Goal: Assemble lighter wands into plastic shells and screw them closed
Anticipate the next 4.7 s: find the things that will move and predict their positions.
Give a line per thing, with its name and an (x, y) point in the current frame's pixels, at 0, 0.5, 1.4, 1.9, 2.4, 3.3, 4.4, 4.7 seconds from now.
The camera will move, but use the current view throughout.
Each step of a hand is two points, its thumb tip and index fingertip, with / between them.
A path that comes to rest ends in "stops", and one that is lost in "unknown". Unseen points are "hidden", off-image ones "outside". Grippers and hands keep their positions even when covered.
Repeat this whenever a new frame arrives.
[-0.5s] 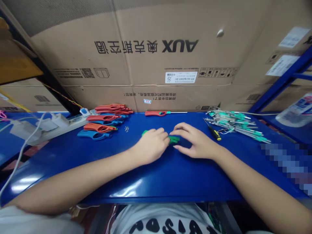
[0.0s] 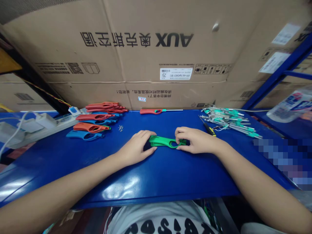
green plastic shell half: (164, 142) (163, 139) (163, 138) (155, 128) stops
green plastic shell half: (164, 144) (163, 142) (168, 150) (168, 149) (167, 146) (156, 137) (158, 139) (157, 141)
metal lighter wand with wires: hidden hidden hidden hidden hidden (175, 126) (164, 144) (168, 139)
left hand: (157, 148)/(158, 137) (155, 144)/(157, 136) (155, 143)/(158, 137) (159, 155)/(159, 149) (157, 151)/(156, 145) (148, 140)/(148, 137) (159, 150)/(159, 147) (155, 145)/(158, 141)
right hand: (178, 148)/(179, 146) (176, 145)/(177, 141) (175, 144)/(185, 145) (230, 123)/(224, 121) (233, 125)/(230, 123) (180, 127)/(176, 124) (167, 146)/(163, 142) (172, 141)/(169, 139)

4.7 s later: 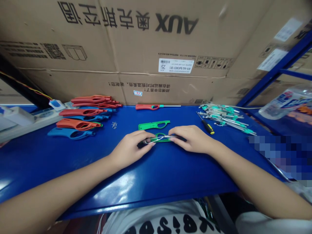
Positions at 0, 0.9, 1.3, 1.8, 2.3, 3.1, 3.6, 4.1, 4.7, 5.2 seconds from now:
metal lighter wand with wires: (168, 136) (173, 137) (173, 139) (173, 140) (167, 142) (162, 144) (163, 143) (163, 143) (166, 144) (167, 144)
left hand: (154, 143)/(156, 139) (152, 139)/(155, 134) (153, 138)/(157, 137) (153, 139)/(156, 137) (153, 140)/(156, 139) (153, 139)/(156, 138) (153, 141)/(157, 142) (151, 148)/(156, 141) stops
right hand: (171, 140)/(169, 137) (177, 139)/(177, 138) (179, 140)/(178, 141) (180, 140)/(182, 145) (165, 145)/(163, 142) (166, 143)/(166, 143) (166, 143)/(166, 143) (166, 143)/(166, 143) (167, 144)/(168, 145) (166, 143)/(165, 143)

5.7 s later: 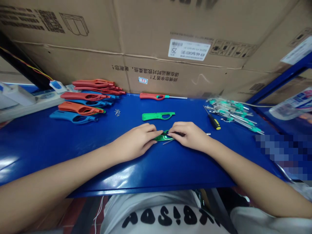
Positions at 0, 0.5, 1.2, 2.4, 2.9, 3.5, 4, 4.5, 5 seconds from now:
metal lighter wand with wires: (172, 137) (171, 139) (171, 139) (183, 134) (189, 134) stops
left hand: (157, 141)/(166, 136) (154, 142)/(166, 139) (152, 143)/(165, 140) (153, 142)/(165, 139) stops
right hand: (170, 134)/(168, 137) (173, 143)/(177, 144) (173, 137)/(173, 139) (185, 123)/(182, 122) (233, 103)/(231, 102) (222, 112)/(225, 113) (221, 112)/(221, 113) (223, 115)/(223, 112) (221, 115)/(223, 113)

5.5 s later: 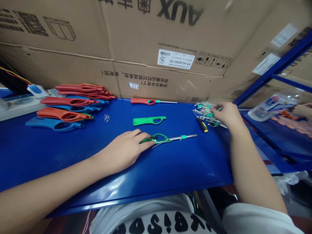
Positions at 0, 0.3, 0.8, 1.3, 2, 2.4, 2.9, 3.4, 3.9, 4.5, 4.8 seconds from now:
green plastic shell half: (152, 139) (151, 139) (151, 139) (151, 139) (152, 141) (149, 142) (147, 143) (146, 143) (147, 143) (151, 140) (151, 141)
small teal plastic trigger: hidden hidden hidden (196, 111) (174, 127) (159, 139) (156, 140) (155, 141) stops
left hand: (142, 146)/(155, 144) (141, 146)/(155, 144) (141, 146)/(155, 143) (141, 147)/(154, 144) (144, 145)/(154, 139) (150, 145)/(154, 138) (149, 146)/(153, 140) (148, 148)/(152, 141) (148, 147)/(152, 138) (149, 147)/(159, 141) (148, 147)/(158, 141)
right hand: (213, 111)/(211, 111) (211, 115)/(209, 113) (205, 115)/(210, 115) (199, 108)/(196, 105) (177, 130)/(178, 131) (165, 140)/(163, 142) (162, 141)/(162, 143) (163, 141)/(162, 144) (163, 143)/(161, 146) (165, 143)/(161, 145) (164, 148)/(157, 145)

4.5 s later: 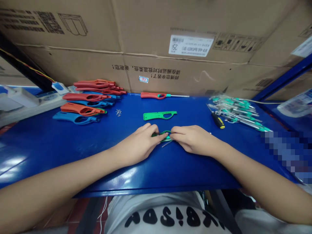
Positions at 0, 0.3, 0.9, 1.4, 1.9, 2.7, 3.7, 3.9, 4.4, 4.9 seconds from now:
small clear lighter fuel tank: hidden hidden hidden hidden hidden hidden hidden hidden (218, 100) (161, 130)
left hand: (159, 142)/(169, 136) (159, 142)/(169, 136) (160, 142)/(167, 136) (157, 144)/(169, 139) (158, 143)/(168, 139) (158, 143)/(169, 140) (157, 143)/(167, 141) (156, 144)/(167, 142) (163, 143)/(167, 133) (166, 138)/(171, 133)
right hand: (176, 138)/(172, 141) (175, 143)/(168, 140) (177, 138)/(174, 138) (175, 138)/(171, 139) (175, 139)/(171, 138) (175, 139)/(173, 139) (227, 104)/(221, 98) (215, 107)/(216, 104) (210, 100)/(211, 100) (165, 146)/(164, 138)

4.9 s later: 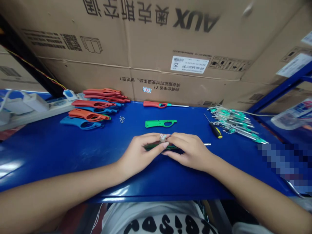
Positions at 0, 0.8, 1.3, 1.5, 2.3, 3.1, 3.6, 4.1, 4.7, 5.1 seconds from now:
left hand: (168, 145)/(172, 141) (162, 134)/(162, 144) (163, 139)/(159, 149) (164, 139)/(153, 150) (163, 139)/(153, 150) (164, 139)/(153, 150) (164, 139)/(154, 149) (164, 140)/(155, 150) (164, 140)/(160, 150) (164, 141)/(162, 150)
right hand: (166, 153)/(165, 145) (168, 147)/(169, 148) (171, 146)/(167, 148) (171, 144)/(167, 146) (171, 141)/(172, 142) (171, 142)/(172, 143) (171, 142)/(172, 142) (170, 142)/(171, 144) stops

